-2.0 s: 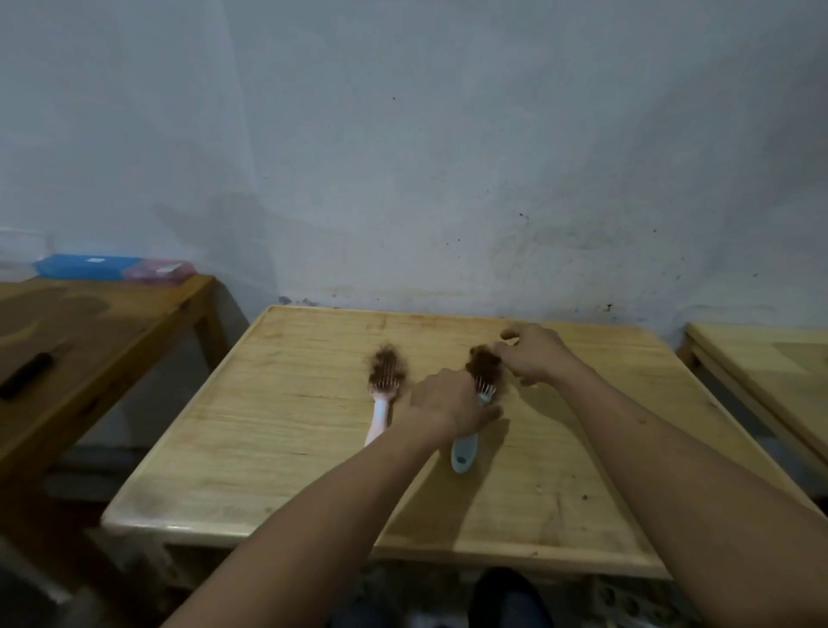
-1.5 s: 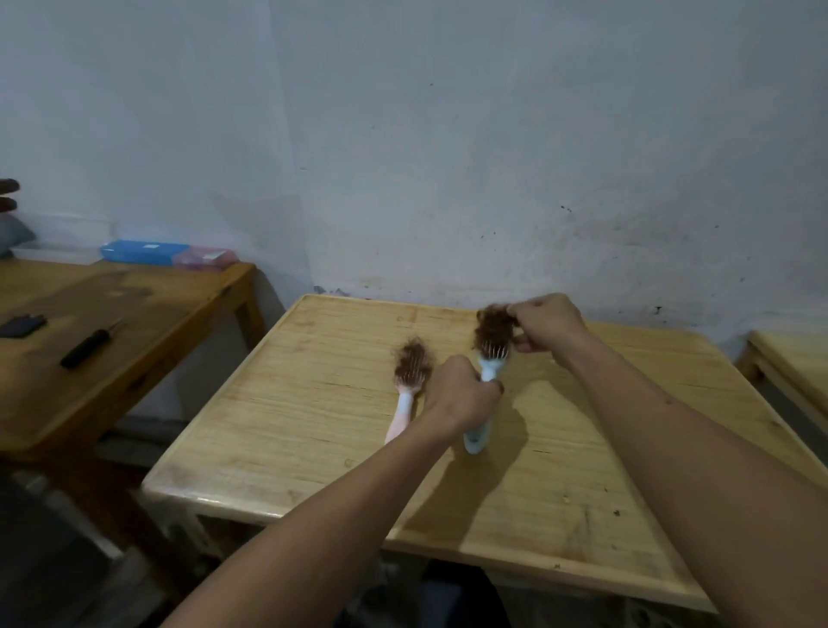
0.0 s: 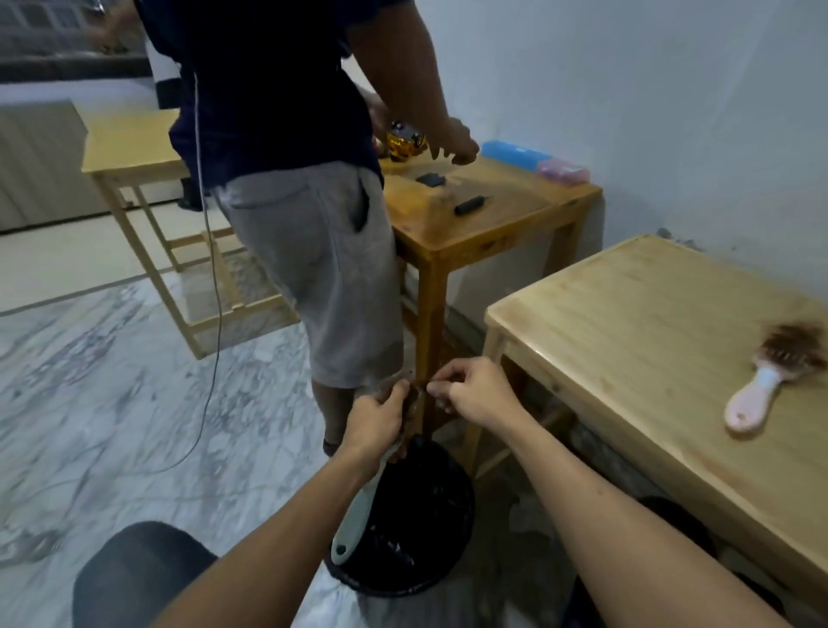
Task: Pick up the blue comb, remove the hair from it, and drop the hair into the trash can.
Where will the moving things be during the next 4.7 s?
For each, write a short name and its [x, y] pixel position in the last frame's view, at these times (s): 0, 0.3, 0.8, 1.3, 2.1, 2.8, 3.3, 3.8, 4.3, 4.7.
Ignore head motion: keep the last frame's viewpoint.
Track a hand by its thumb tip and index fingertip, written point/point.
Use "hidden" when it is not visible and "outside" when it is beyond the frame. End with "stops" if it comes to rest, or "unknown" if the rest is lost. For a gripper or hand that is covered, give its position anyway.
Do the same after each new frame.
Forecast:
light blue comb: [380, 460] [329, 496] [319, 487] [353, 494] [317, 483] [288, 459] [345, 468] [316, 467] [334, 459] [303, 465]
clump of brown hair: [414, 401] [354, 441] [337, 436] [376, 432] [369, 448] [281, 409] [362, 430] [341, 431] [361, 437] [316, 439]
left hand: [404, 380]/[412, 411] [343, 415]/[347, 450] [328, 405]/[341, 445] [379, 447]/[379, 443] [345, 449]/[336, 471] [286, 417]/[292, 431] [365, 458]/[362, 456] [345, 443]/[341, 454] [365, 443]/[355, 455] [329, 439]/[320, 457]
right hand: [429, 382]/[430, 387] [452, 406]/[451, 410] [453, 462]/[444, 457] [397, 428]/[395, 418] [430, 415]/[426, 422] [455, 464]/[458, 475] [398, 457]/[392, 418] [416, 425]/[408, 432] [374, 424]/[378, 436] [428, 418]/[426, 431]

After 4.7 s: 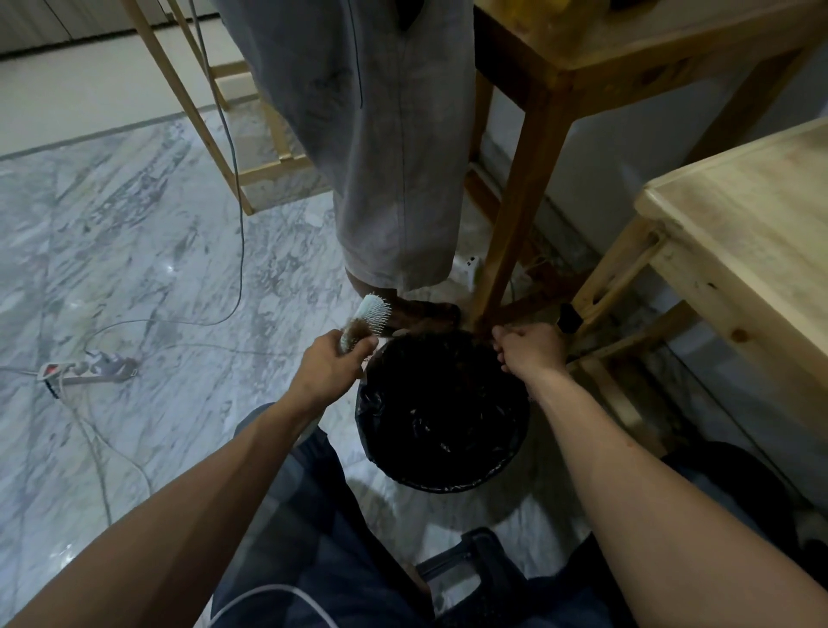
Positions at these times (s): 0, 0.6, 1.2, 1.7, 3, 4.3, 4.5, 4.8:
light blue comb: [342, 363] [355, 364] [394, 364] [370, 353] [331, 339] [396, 376] [391, 378] [328, 380]
clump of brown hair: [358, 333] [375, 330] [420, 338] [396, 323] [346, 303] [429, 334] [440, 336] [490, 328]
left hand: [374, 335]/[362, 353] [390, 333]/[378, 348] [428, 354]/[411, 349] [397, 335]/[382, 351] [358, 311]/[344, 326] [429, 356]/[426, 359] [424, 359]/[414, 366] [359, 351]/[348, 360]
right hand: [497, 328]/[491, 344] [474, 366]/[464, 375] [424, 326]/[432, 334] [496, 312]/[490, 320] [474, 375]/[473, 387] [425, 346]/[427, 331] [452, 324]/[448, 326] [518, 318]/[511, 321]

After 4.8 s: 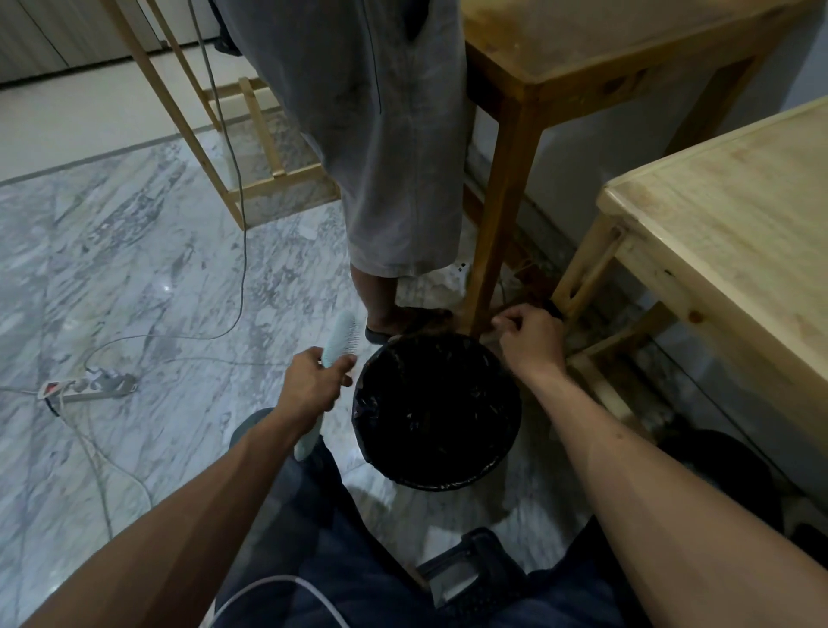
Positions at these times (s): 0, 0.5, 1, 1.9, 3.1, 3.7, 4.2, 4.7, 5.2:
light blue comb: [323, 382] [366, 369] [377, 366] [380, 355] [394, 362] [381, 357] [386, 342] [354, 352] [385, 338]
clump of brown hair: [476, 326] [437, 349] hidden hidden hidden hidden hidden hidden hidden
left hand: [352, 353]/[342, 363] [394, 347]/[386, 354] [371, 355]/[393, 361] [370, 345]/[391, 352] [405, 331]/[409, 359] [392, 326]/[388, 347] [388, 305]/[394, 340] [373, 325]/[357, 343] [388, 296]/[393, 346]
right hand: [502, 316]/[496, 319] [470, 366]/[463, 326] [431, 339]/[432, 344] [430, 326]/[432, 342] [442, 301]/[441, 312] [470, 298]/[463, 315] [423, 335]/[419, 339] [457, 294]/[447, 296] [417, 340]/[415, 336]

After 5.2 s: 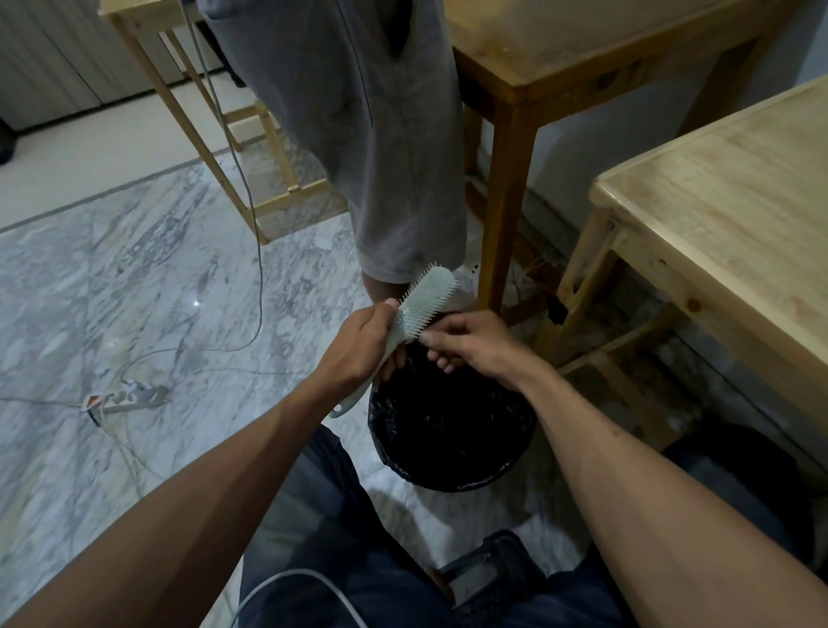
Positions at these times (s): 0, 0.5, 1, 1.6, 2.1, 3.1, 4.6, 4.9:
light blue comb: [391, 341] [387, 351] [403, 351] [392, 348] [421, 347] [410, 359] [561, 171] outside
left hand: [392, 300]/[399, 348] [390, 313]/[396, 342] [411, 320]/[413, 348] [415, 324]/[398, 336] [423, 355]/[427, 339] [416, 351]/[405, 370] [592, 164]/[584, 145] outside
right hand: [422, 341]/[419, 338] [461, 356]/[457, 334] [459, 284]/[455, 288] [491, 314]/[471, 341] [469, 315]/[463, 321] [473, 344]/[473, 353] [709, 29]/[702, 37] outside

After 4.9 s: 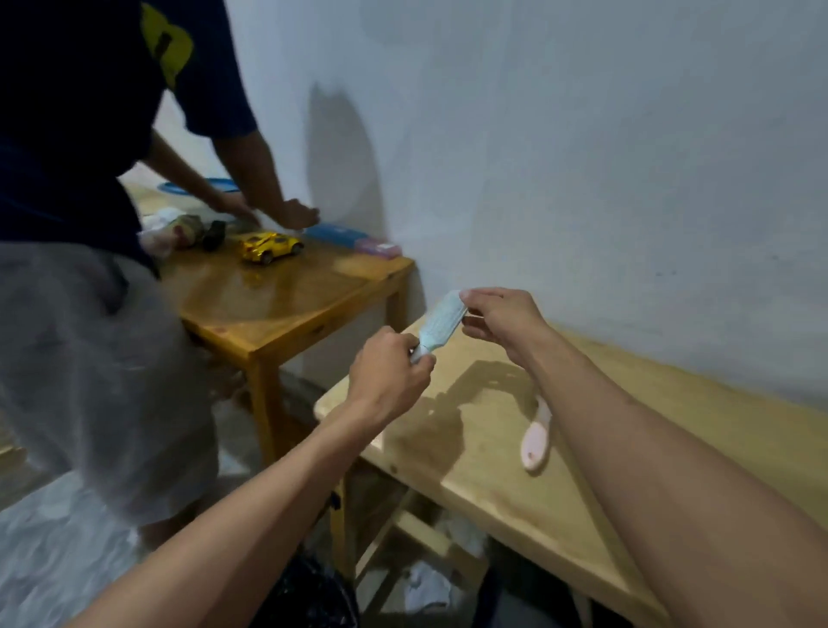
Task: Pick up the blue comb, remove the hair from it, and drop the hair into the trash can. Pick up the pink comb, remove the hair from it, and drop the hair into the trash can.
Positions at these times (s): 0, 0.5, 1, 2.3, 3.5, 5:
light blue comb: [420, 350] [482, 368] [494, 370] [475, 373] hidden hidden
pink comb: [543, 414] [543, 414] [543, 414] [218, 535] outside outside
clump of brown hair: [556, 377] [556, 377] [556, 377] [245, 451] [253, 618] outside
left hand: [425, 348]/[419, 357] [489, 367]/[479, 374] [519, 361]/[492, 352] [244, 468]/[242, 495] outside outside
right hand: [463, 296]/[463, 301] [516, 331]/[529, 339] [536, 320]/[551, 333] [235, 429]/[243, 429] [280, 573]/[279, 594] [300, 573]/[303, 580]

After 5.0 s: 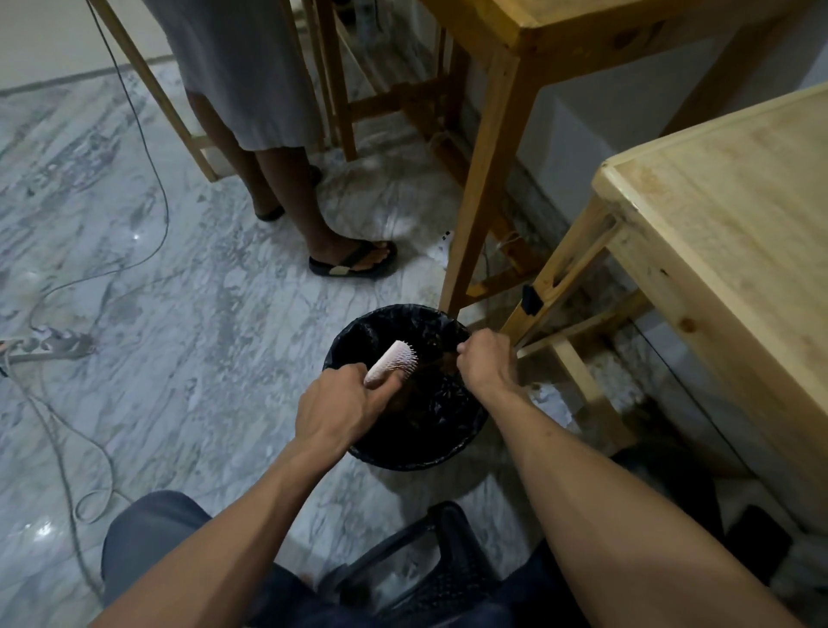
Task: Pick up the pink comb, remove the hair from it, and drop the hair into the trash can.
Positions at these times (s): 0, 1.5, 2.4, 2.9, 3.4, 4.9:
pink comb: [349, 404] [307, 378] [343, 374] [331, 373] [350, 381] [331, 374]
clump of brown hair: [411, 373] [345, 349] [382, 350] [348, 336] [379, 346] [358, 345]
left hand: [398, 366]/[363, 398] [337, 323]/[333, 365] [376, 323]/[360, 364] [323, 291]/[346, 368] [371, 326]/[368, 366] [347, 356]/[349, 372]
right hand: [463, 348]/[463, 354] [449, 365]/[456, 368] [405, 341]/[399, 342] [425, 383]/[423, 353] [397, 331]/[407, 345] [413, 338]/[408, 345]

